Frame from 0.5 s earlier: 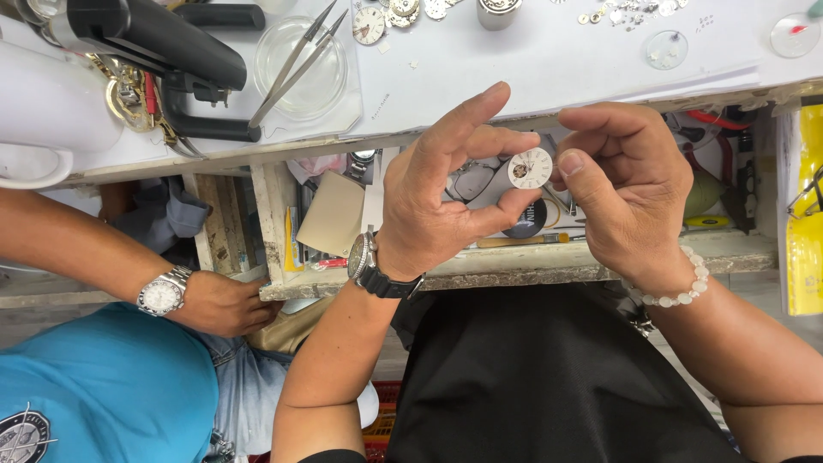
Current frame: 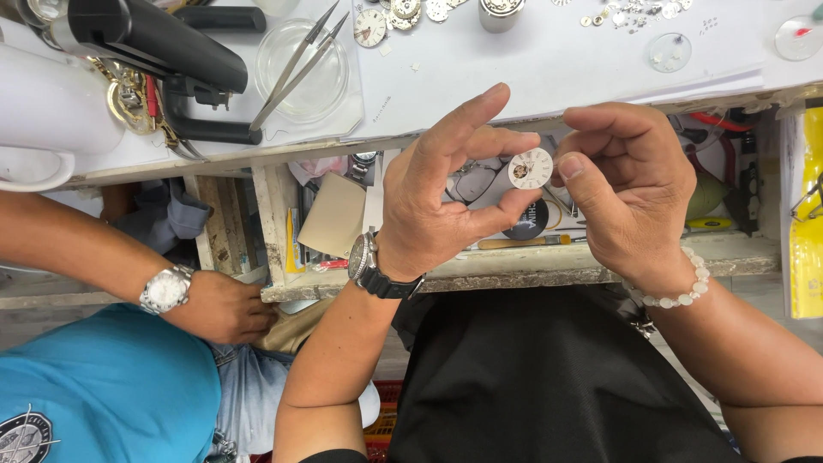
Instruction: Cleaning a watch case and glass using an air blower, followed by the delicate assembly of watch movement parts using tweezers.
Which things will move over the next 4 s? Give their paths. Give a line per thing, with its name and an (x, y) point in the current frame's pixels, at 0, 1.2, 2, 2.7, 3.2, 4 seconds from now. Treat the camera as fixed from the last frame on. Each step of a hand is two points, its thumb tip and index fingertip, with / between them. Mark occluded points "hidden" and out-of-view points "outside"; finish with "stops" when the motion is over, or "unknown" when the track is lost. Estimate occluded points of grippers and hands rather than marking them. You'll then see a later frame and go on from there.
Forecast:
watch movement with white dial: (530, 168) (534, 181) (534, 183) (516, 111) (424, 42) (401, 40)
left hand: (538, 180)/(493, 99) (545, 210)/(486, 106) (544, 208)/(487, 109) (525, 128)/(485, 44) (436, 67)/outside (406, 68)/outside
right hand: (569, 152)/(578, 120) (567, 168)/(581, 135) (566, 178)/(600, 123) (587, 169)/(601, 133) (500, 187)/(539, 101) (402, 234)/(395, 152)

